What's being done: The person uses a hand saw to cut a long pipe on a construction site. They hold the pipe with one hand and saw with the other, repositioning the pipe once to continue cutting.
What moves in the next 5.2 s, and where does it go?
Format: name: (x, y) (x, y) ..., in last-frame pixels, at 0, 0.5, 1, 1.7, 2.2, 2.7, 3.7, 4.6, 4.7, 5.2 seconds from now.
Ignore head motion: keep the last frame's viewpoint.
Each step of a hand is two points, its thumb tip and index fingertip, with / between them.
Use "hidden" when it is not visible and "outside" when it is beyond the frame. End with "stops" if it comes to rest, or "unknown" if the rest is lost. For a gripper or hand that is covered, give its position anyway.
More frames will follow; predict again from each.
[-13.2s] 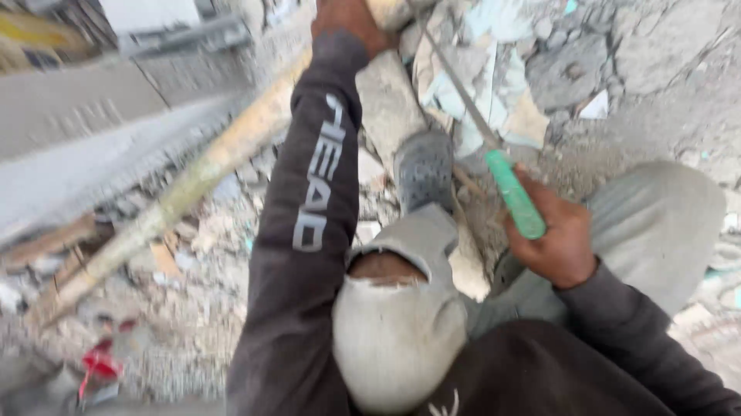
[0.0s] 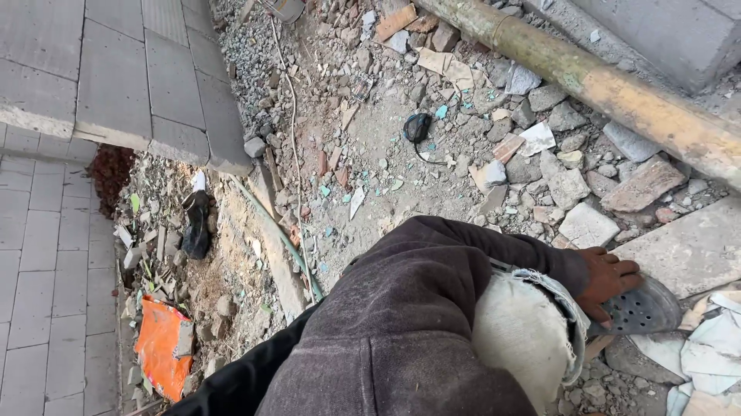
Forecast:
long bamboo pole: (602, 88) (602, 88) (602, 88) (602, 88) (602, 88) (602, 88) (602, 88) (602, 88) (602, 88) (638, 66)
left hand: (603, 324)/(646, 279) (601, 323)/(646, 282) (601, 325)/(643, 286) (603, 311)/(631, 273) (610, 319)/(638, 279) (607, 318)/(641, 276) (623, 281)/(630, 269) (607, 313)/(639, 274) (608, 313)/(640, 275) outside

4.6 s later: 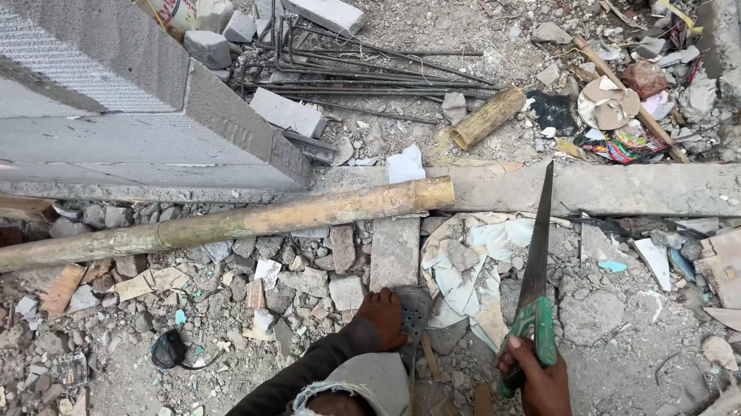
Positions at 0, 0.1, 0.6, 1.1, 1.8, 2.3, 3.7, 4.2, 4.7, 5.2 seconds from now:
hand saw with green handle: (535, 291) (535, 292) (538, 295) (535, 280) (500, 198) (473, 210) (545, 212) (559, 213) (534, 215) (536, 219)
long bamboo pole: (226, 225) (226, 225) (234, 225) (225, 226) (198, 233) (214, 231) (331, 213) (353, 202) (183, 235) (192, 233)
left hand: (406, 339)/(391, 298) (406, 339)/(391, 298) (419, 220)/(402, 174) (416, 216)/(407, 177) (417, 213)/(405, 173) (417, 214)/(405, 172) (411, 220)/(405, 178) (413, 214)/(403, 169) stops
right hand: (515, 339)/(513, 342) (515, 338)/(514, 342) (521, 346)/(520, 347) (525, 335)/(527, 329) (498, 261)/(506, 234) (474, 264)/(486, 232) (532, 264)/(553, 236) (539, 260)/(559, 237) (528, 253)/(534, 255) (530, 256)/(535, 254)

